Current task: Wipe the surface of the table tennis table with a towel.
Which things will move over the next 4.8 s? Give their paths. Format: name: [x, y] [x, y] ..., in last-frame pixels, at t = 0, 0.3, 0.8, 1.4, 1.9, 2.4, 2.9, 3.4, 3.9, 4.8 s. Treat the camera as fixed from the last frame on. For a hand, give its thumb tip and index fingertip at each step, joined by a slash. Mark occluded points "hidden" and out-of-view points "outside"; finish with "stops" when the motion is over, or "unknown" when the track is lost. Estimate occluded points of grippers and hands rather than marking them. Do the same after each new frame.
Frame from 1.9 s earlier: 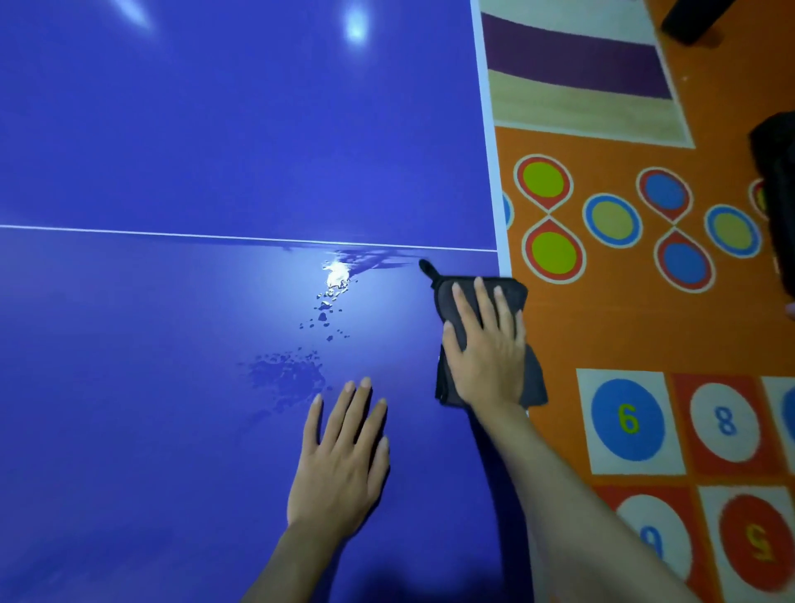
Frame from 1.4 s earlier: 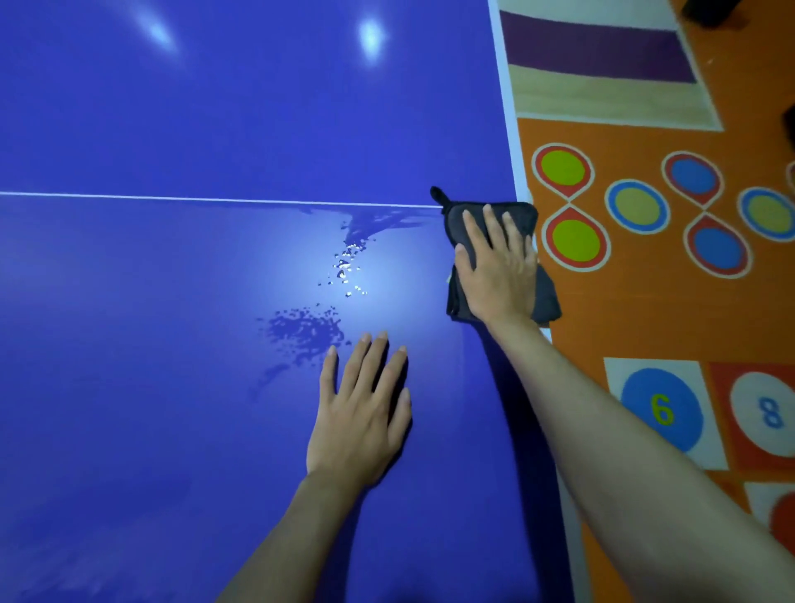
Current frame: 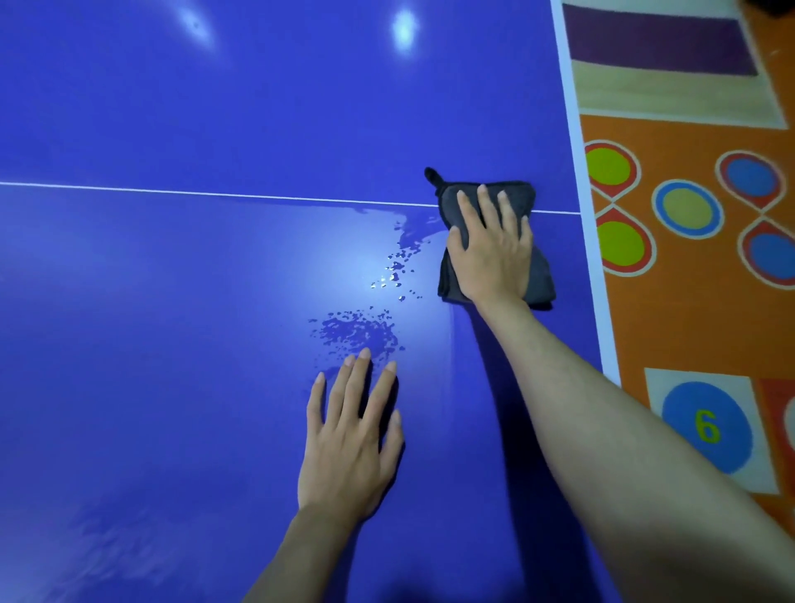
dark gray folded towel: [493, 244] [464, 357] [427, 469] [407, 227] [361, 356] [325, 430] [337, 238] [297, 326] [221, 472] [263, 249]
left hand: [388, 416]/[382, 368] [375, 416]/[382, 365] [292, 328]/[299, 300] [283, 302]/[282, 272] [288, 301]/[284, 269] [198, 319]/[198, 290] [202, 316]/[200, 288] [197, 311]/[194, 281] [113, 356]/[119, 322] [125, 353]/[122, 310]
right hand: [458, 229]/[469, 195] [426, 343]/[433, 300] [387, 446]/[398, 394] [372, 212]/[381, 180] [326, 340]/[335, 297] [287, 411]/[299, 358] [301, 225]/[310, 189] [261, 311]/[276, 271] [191, 446]/[207, 393] [225, 237]/[242, 204]

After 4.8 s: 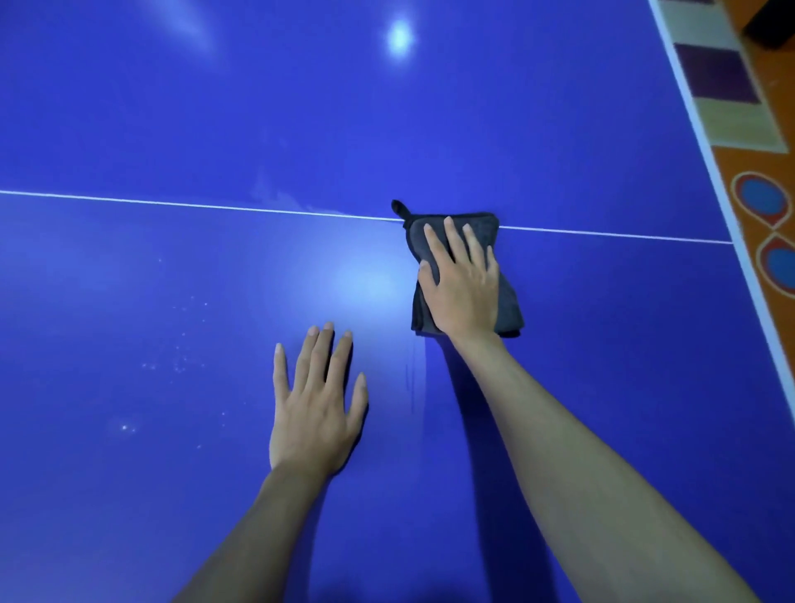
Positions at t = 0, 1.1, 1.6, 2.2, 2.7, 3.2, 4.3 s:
dark gray folded towel: [462, 274] [406, 359] [405, 255] [341, 479] [322, 458] [333, 273] [259, 520]
left hand: [355, 378]/[340, 335] [293, 398]/[296, 359] [297, 398]/[301, 363] [265, 418]/[276, 377] [197, 428]/[193, 386] [200, 423]/[201, 381] [170, 460]/[175, 412]
right hand: [429, 262]/[435, 229] [372, 341]/[382, 301] [370, 245]/[378, 213] [298, 462]/[311, 410] [288, 438]/[303, 388] [297, 259]/[310, 224] [209, 509]/[229, 452]

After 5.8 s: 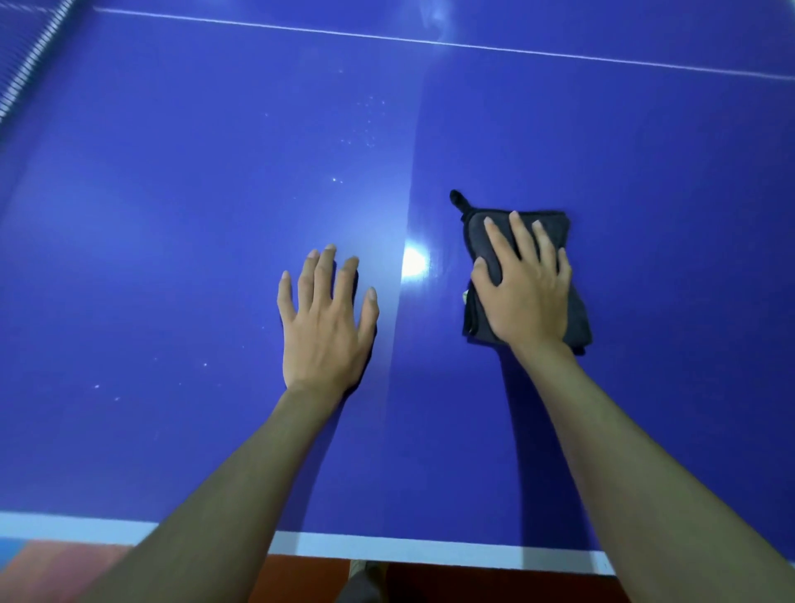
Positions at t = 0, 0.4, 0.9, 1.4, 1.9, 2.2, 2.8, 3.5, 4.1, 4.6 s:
dark gray folded towel: [522, 279] [526, 337] [557, 500] [577, 302] [583, 331] [620, 489] [646, 364] [674, 347] [748, 481] [733, 274]
left hand: [361, 294]/[345, 265] [357, 295]/[351, 269] [374, 330]/[359, 308] [385, 329]/[367, 309] [395, 335]/[380, 312] [507, 406]/[497, 367] [579, 413]/[578, 371] [621, 426]/[587, 394] [685, 477]/[661, 451] [683, 383]/[678, 370]
right hand: [486, 261]/[497, 223] [489, 317]/[502, 276] [510, 477]/[527, 420] [540, 283]/[556, 243] [547, 313]/[559, 272] [577, 470]/[593, 415] [611, 339]/[625, 297] [648, 330]/[649, 287] [705, 458]/[713, 400] [704, 259]/[705, 219]

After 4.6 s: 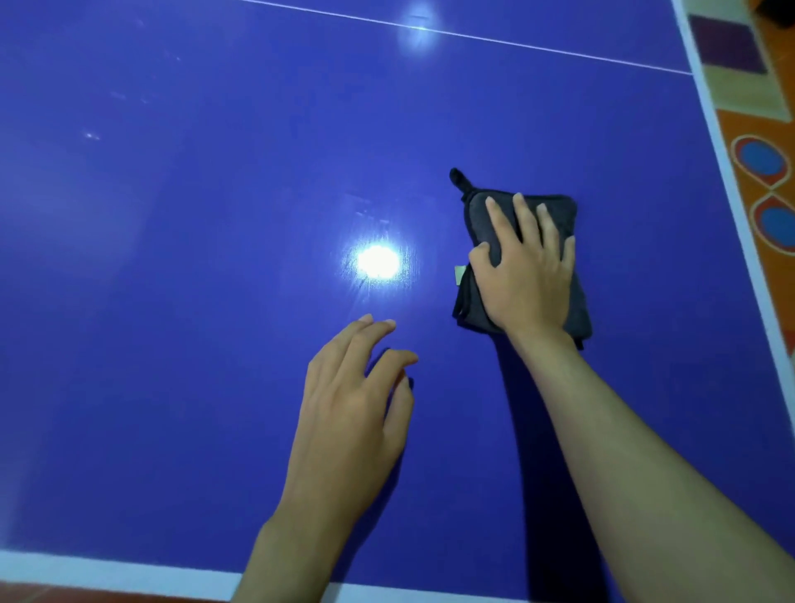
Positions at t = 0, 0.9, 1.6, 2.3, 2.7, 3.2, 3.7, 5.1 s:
dark gray folded towel: [522, 265] [596, 566] [616, 302] outside [730, 444] [721, 273] [768, 422] [558, 554]
left hand: [398, 379]/[406, 365] [517, 540]/[512, 502] [530, 403]/[533, 387] [680, 579]/[660, 543] [690, 466]/[683, 447] [700, 380]/[700, 347] [715, 526]/[700, 483] [393, 533]/[393, 482]
right hand: [488, 246]/[499, 203] [548, 543]/[573, 469] [587, 279]/[598, 237] [682, 580]/[708, 513] [689, 411]/[710, 359] [695, 244]/[708, 212] [737, 396]/[746, 352] [505, 526]/[525, 456]

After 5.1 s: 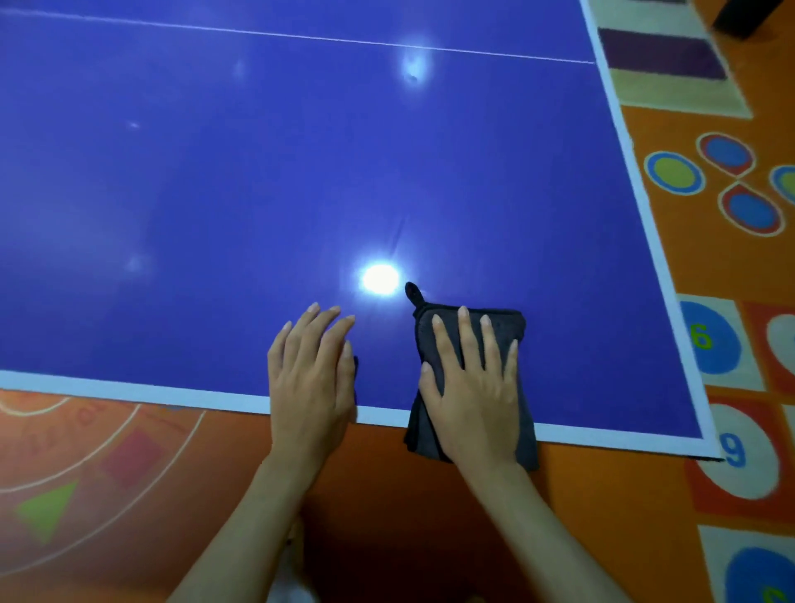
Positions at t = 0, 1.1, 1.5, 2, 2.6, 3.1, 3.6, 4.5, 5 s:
dark gray folded towel: [471, 383] [158, 263] [234, 263] [419, 279] [644, 312] [608, 226] [430, 210] [188, 176] [298, 158]
left hand: [340, 345]/[343, 321] [12, 300]/[29, 292] [92, 278]/[101, 272] [313, 262]/[317, 264] [538, 233]/[534, 233] [506, 218]/[500, 213] [335, 182]/[334, 174] [100, 179]/[105, 168] [216, 167]/[223, 160]
right hand: [431, 364]/[447, 319] [121, 247]/[137, 211] [205, 245]/[224, 213] [397, 262]/[407, 228] [610, 297]/[616, 257] [582, 206]/[589, 177] [406, 195]/[417, 163] [161, 155]/[173, 128] [275, 142]/[285, 117]

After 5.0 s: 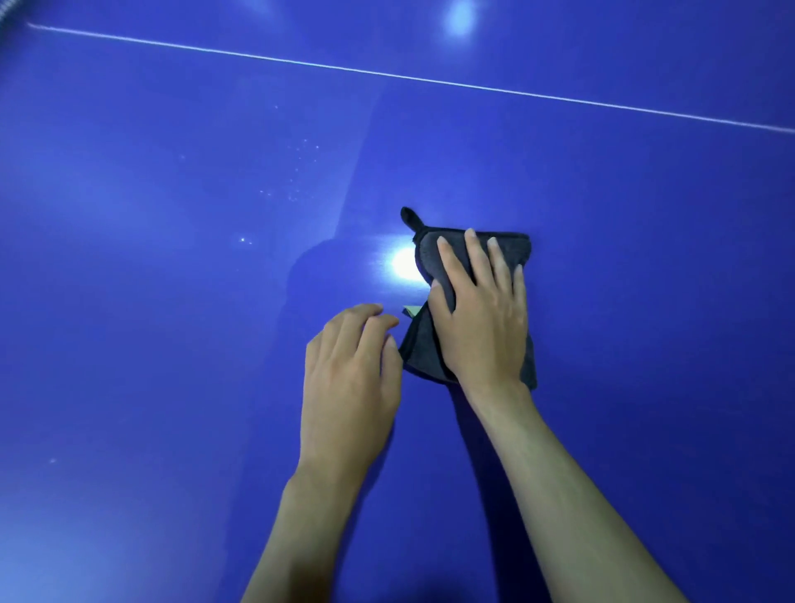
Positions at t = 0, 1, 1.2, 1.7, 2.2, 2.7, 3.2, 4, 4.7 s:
dark gray folded towel: [473, 307] outside outside outside [577, 235] [372, 199] [410, 128] [660, 161] outside
left hand: [379, 345]/[386, 331] outside/[786, 336] outside [674, 282]/[675, 273] [432, 259]/[438, 247] [252, 243]/[267, 233] [282, 213]/[295, 207] [573, 228]/[574, 229] [743, 238]/[743, 235]
right hand: [443, 283]/[454, 241] outside outside outside [546, 209]/[557, 172] [342, 174]/[353, 136] [382, 105]/[391, 76] [641, 133]/[648, 107] outside

